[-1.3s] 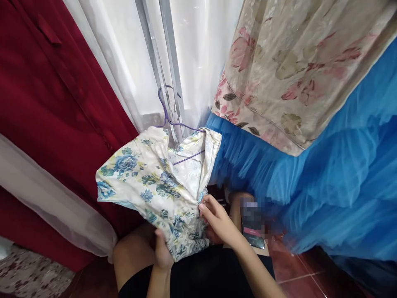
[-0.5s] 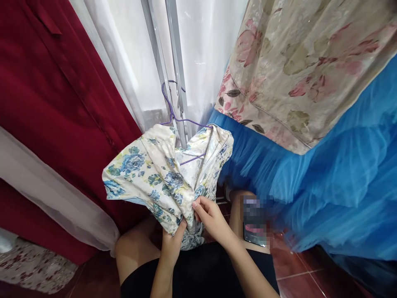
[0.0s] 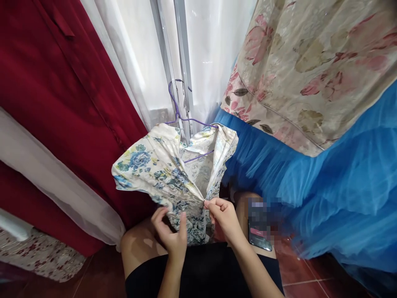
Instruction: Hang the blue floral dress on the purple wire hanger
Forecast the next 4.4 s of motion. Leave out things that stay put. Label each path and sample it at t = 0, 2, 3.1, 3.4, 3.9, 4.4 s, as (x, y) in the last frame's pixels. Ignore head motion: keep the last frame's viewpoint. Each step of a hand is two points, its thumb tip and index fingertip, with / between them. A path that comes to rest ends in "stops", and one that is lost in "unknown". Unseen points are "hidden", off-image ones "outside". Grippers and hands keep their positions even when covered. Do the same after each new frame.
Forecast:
blue floral dress: (181, 178) (200, 176) (231, 210) (218, 177) (193, 181) (181, 167)
left hand: (183, 211)/(168, 205) (135, 178)/(137, 181) (211, 233)/(208, 223) (183, 202)/(177, 208) (146, 180)/(146, 180) (133, 134)/(137, 130)
right hand: (204, 199)/(207, 211) (191, 194)/(197, 203) (245, 186)/(256, 185) (226, 132)/(225, 131) (205, 141)/(199, 133) (206, 138)/(206, 138)

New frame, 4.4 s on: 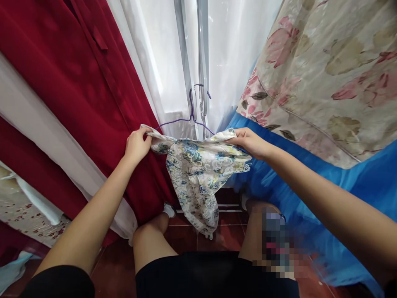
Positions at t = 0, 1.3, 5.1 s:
blue floral dress: (195, 170) (205, 177) (200, 179)
left hand: (151, 136)/(155, 132) (155, 137)/(159, 136) (186, 213)/(191, 198)
right hand: (224, 143)/(223, 143) (261, 141)/(250, 147) (229, 217)/(221, 209)

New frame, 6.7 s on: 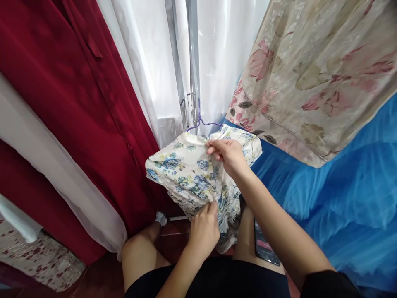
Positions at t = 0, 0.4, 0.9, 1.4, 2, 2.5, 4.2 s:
blue floral dress: (202, 175) (204, 180) (203, 169) (221, 190) (219, 243) (236, 239) (208, 185)
left hand: (213, 215)/(219, 208) (199, 160)/(199, 147) (146, 135)/(149, 139) (184, 195)/(185, 197) (226, 212)/(227, 212) (180, 219)/(181, 221) (163, 146)/(162, 154)
right hand: (211, 141)/(209, 149) (214, 149)/(213, 155) (209, 166)/(214, 173) (246, 200)/(244, 206) (233, 231)/(229, 234) (267, 225)/(264, 218) (260, 140)/(241, 145)

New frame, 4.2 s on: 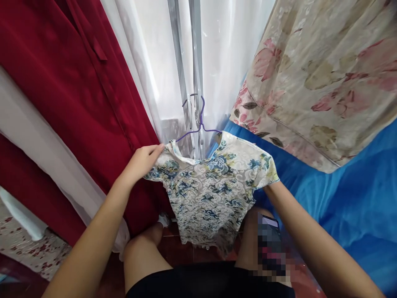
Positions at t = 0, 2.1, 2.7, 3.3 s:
blue floral dress: (210, 189) (188, 193) (187, 190) (190, 186)
left hand: (165, 148)/(163, 156) (162, 218)/(175, 205) (183, 217)/(180, 209) (191, 227)/(187, 223)
right hand: (265, 142)/(245, 147) (219, 233)/(211, 238) (202, 208)/(203, 209) (210, 225)/(215, 232)

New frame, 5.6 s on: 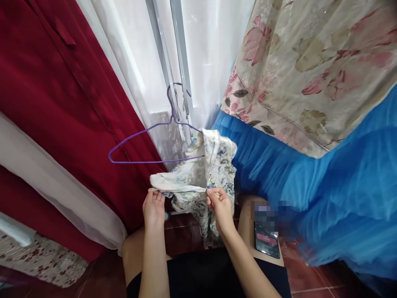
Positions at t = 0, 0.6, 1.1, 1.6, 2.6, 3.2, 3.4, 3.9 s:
blue floral dress: (205, 180) (201, 238) (202, 245) (180, 190) (178, 191) (196, 183) (203, 185) (192, 190)
purple wire hanger: (171, 141) (171, 141) (171, 141) (171, 141) (188, 141) (180, 134) (175, 132) (175, 132)
left hand: (152, 187)/(153, 192) (199, 205)/(203, 195) (176, 239)/(175, 239) (136, 170)/(137, 167) (149, 138)/(147, 132) (145, 138)/(148, 137) (136, 147)/(141, 147) (128, 165)/(133, 164)
right hand: (209, 190)/(210, 194) (199, 216)/(194, 212) (211, 254)/(220, 244) (192, 159)/(190, 148) (201, 172)/(201, 162) (240, 145)/(239, 146) (225, 132)/(223, 135) (258, 145)/(240, 149)

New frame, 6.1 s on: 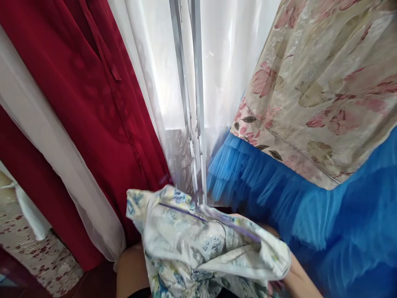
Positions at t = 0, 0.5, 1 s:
blue floral dress: (202, 247) (208, 203) (200, 206)
purple wire hanger: (208, 219) (235, 161) (207, 159)
right hand: (262, 250)/(259, 251) (282, 182)/(271, 185) (259, 173)/(259, 184)

